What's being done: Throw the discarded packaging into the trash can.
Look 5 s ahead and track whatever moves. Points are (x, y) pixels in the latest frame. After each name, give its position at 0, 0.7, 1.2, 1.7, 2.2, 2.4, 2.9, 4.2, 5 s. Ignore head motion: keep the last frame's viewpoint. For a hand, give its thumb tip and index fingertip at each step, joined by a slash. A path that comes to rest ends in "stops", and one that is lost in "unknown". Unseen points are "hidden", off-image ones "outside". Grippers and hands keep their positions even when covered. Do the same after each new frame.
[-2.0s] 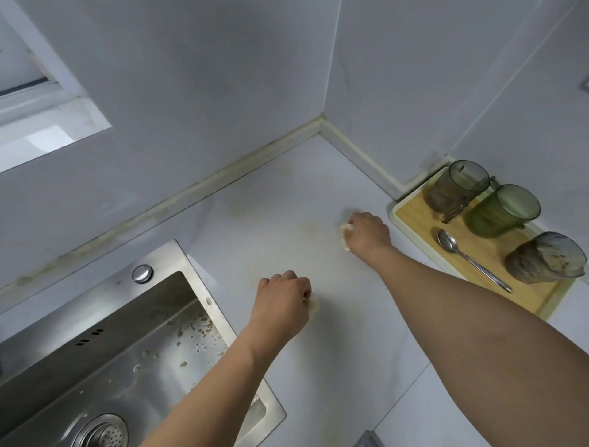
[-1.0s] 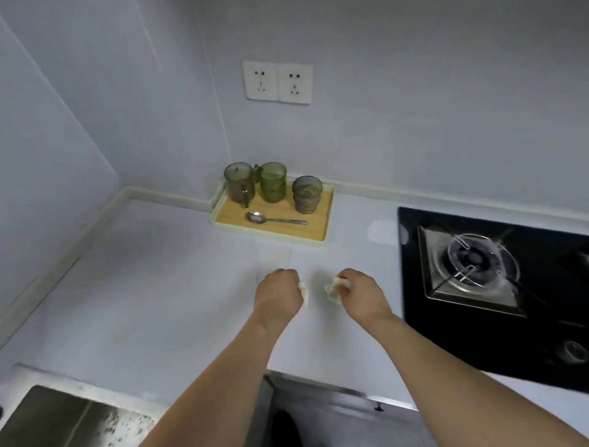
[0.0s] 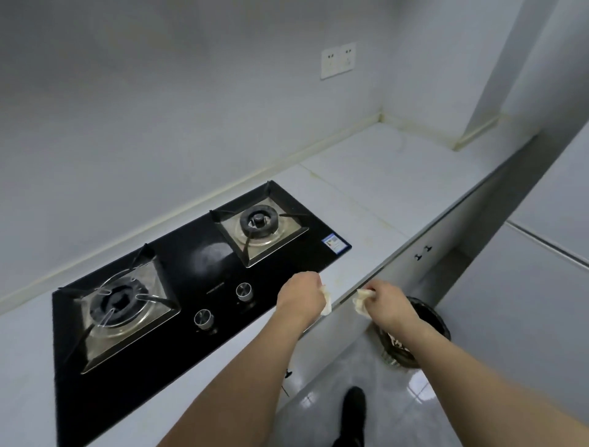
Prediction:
crumpled stained tissue: (326, 300) (419, 234) (457, 267) (415, 313) (408, 324) (408, 324) hidden hidden hidden
crumpled stained tissue: (363, 301) (452, 242) (480, 260) (430, 306) (415, 326) (415, 326) hidden hidden hidden
left hand: (313, 290)/(317, 288) (410, 222)/(411, 225) (446, 258)/(445, 260) (408, 308)/(409, 312) (405, 328)/(403, 330) (414, 316)/(414, 317) (431, 327)/(415, 324) unknown
right hand: (370, 297)/(364, 299) (453, 237)/(452, 243) (485, 258)/(477, 257) (434, 303)/(425, 303) (421, 321)/(416, 316) (435, 312)/(428, 306) (457, 311)/(437, 302) unknown

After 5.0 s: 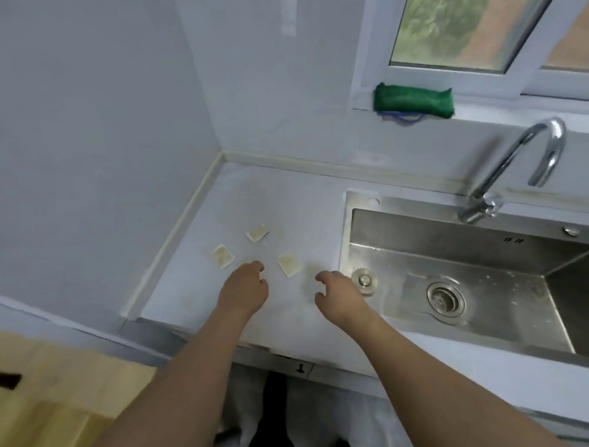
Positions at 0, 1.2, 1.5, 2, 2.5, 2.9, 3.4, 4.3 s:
stained paper scraps: (223, 256) (228, 259) (227, 260) (230, 236) (300, 230) (413, 317) outside hidden
stained paper scraps: (290, 265) (267, 238) (250, 237) (262, 236) (327, 245) (457, 378) outside hidden
left hand: (262, 277)/(260, 266) (217, 249)/(223, 243) (207, 267)/(215, 252) (223, 227)/(222, 226) (294, 226)/(293, 224) (412, 314)/(410, 307) outside unknown
right hand: (319, 293)/(318, 276) (269, 227)/(270, 228) (253, 229)/(248, 221) (265, 226)/(264, 222) (333, 245)/(332, 245) (472, 383)/(471, 385) outside unknown

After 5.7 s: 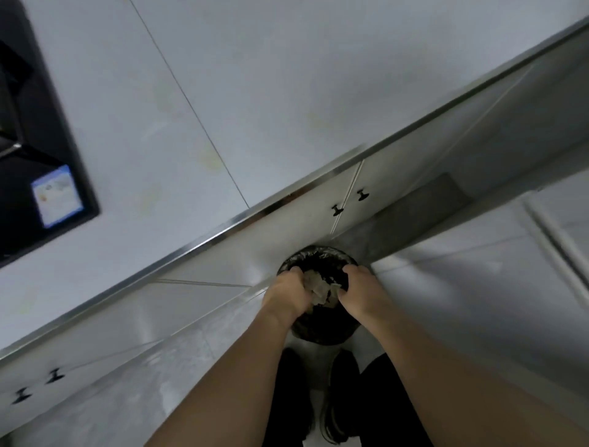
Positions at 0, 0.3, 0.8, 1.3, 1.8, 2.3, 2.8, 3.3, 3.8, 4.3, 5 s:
left hand: (306, 287)/(302, 281) (286, 307)/(285, 288) outside unknown
right hand: (338, 286)/(345, 266) (343, 312)/(343, 265) outside/(170, 446) unknown

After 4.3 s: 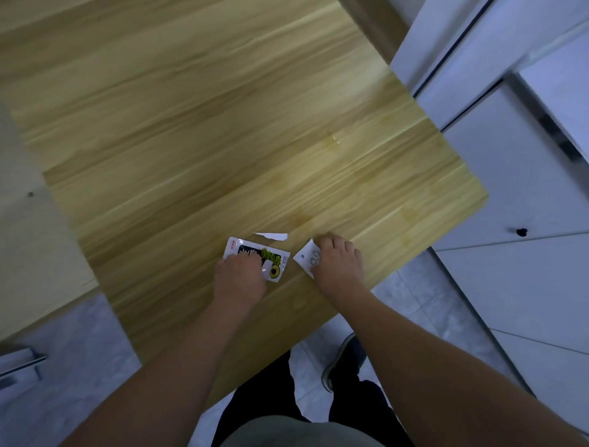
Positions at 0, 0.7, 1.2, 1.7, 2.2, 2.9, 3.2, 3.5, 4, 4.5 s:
black and green printed snack wrapper: (257, 258) (258, 257) (274, 263) (269, 263) (241, 260) (243, 248) (268, 239) (369, 262) (578, 413) outside
small white packet: (307, 257) (311, 254) (313, 248) (307, 243) (279, 241) (269, 237) (322, 235) (427, 266) outside outside
torn white wrapper strip: (272, 236) (272, 236) (272, 236) (272, 236) (264, 234) (265, 227) (314, 225) (420, 251) outside outside
left hand: (263, 261)/(255, 269) (267, 265)/(259, 270) (268, 257)/(265, 259) (255, 248)/(265, 237) (223, 245)/(233, 247) (220, 238)/(229, 241) (254, 225)/(260, 228) (362, 244)/(370, 245) (585, 396)/outside outside
right hand: (315, 259)/(323, 239) (327, 248)/(320, 244) (324, 241)/(323, 243) (318, 235)/(316, 238) (286, 231)/(285, 228) (283, 236)/(278, 227) (326, 230)/(326, 238) (441, 271)/(436, 282) outside outside

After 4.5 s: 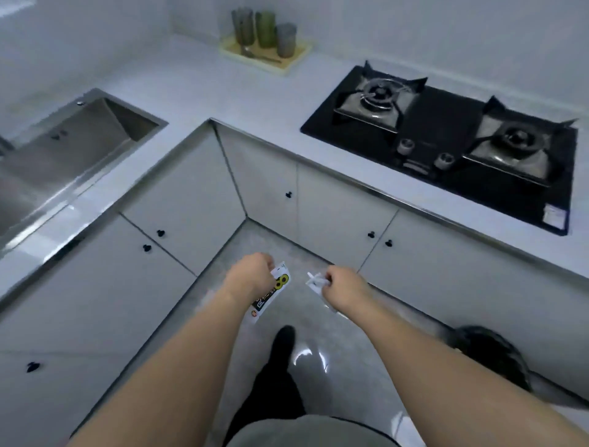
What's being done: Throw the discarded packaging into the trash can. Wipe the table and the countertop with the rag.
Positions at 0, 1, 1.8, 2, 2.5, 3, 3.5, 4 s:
black and green printed snack wrapper: (270, 291) (554, 294) (543, 365) (499, 365) (523, 370) hidden hidden hidden
small white packet: (318, 285) outside (574, 393) (521, 384) (533, 380) hidden hidden hidden
torn white wrapper strip: (311, 276) outside outside (533, 375) hidden hidden hidden hidden
left hand: (264, 280)/(268, 275) (551, 281)/(562, 281) (549, 356)/(547, 357) (504, 356)/(504, 359) (514, 353)/(508, 352) (583, 317)/(568, 303) (383, 263)/(371, 251) (106, 229)/(97, 216)
right hand: (323, 280)/(330, 290) outside (585, 396)/(582, 395) (530, 383)/(524, 383) (532, 382)/(533, 382) outside (426, 279)/(416, 258) (174, 234)/(169, 214)

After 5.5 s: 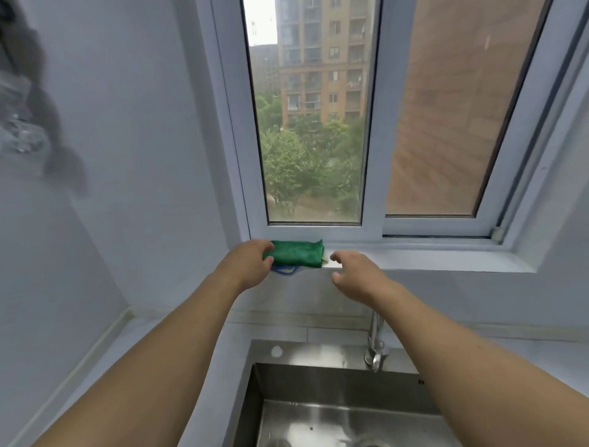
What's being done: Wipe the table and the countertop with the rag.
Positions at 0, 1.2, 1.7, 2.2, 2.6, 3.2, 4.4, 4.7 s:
green rag: (295, 253) (280, 249) (230, 440) outside outside outside outside outside
left hand: (270, 254)/(272, 244) (254, 233)/(256, 236) (177, 437)/(182, 441) outside outside outside unknown
right hand: (337, 274)/(328, 259) (306, 230)/(309, 231) (258, 396)/(262, 389) outside outside outside outside outside

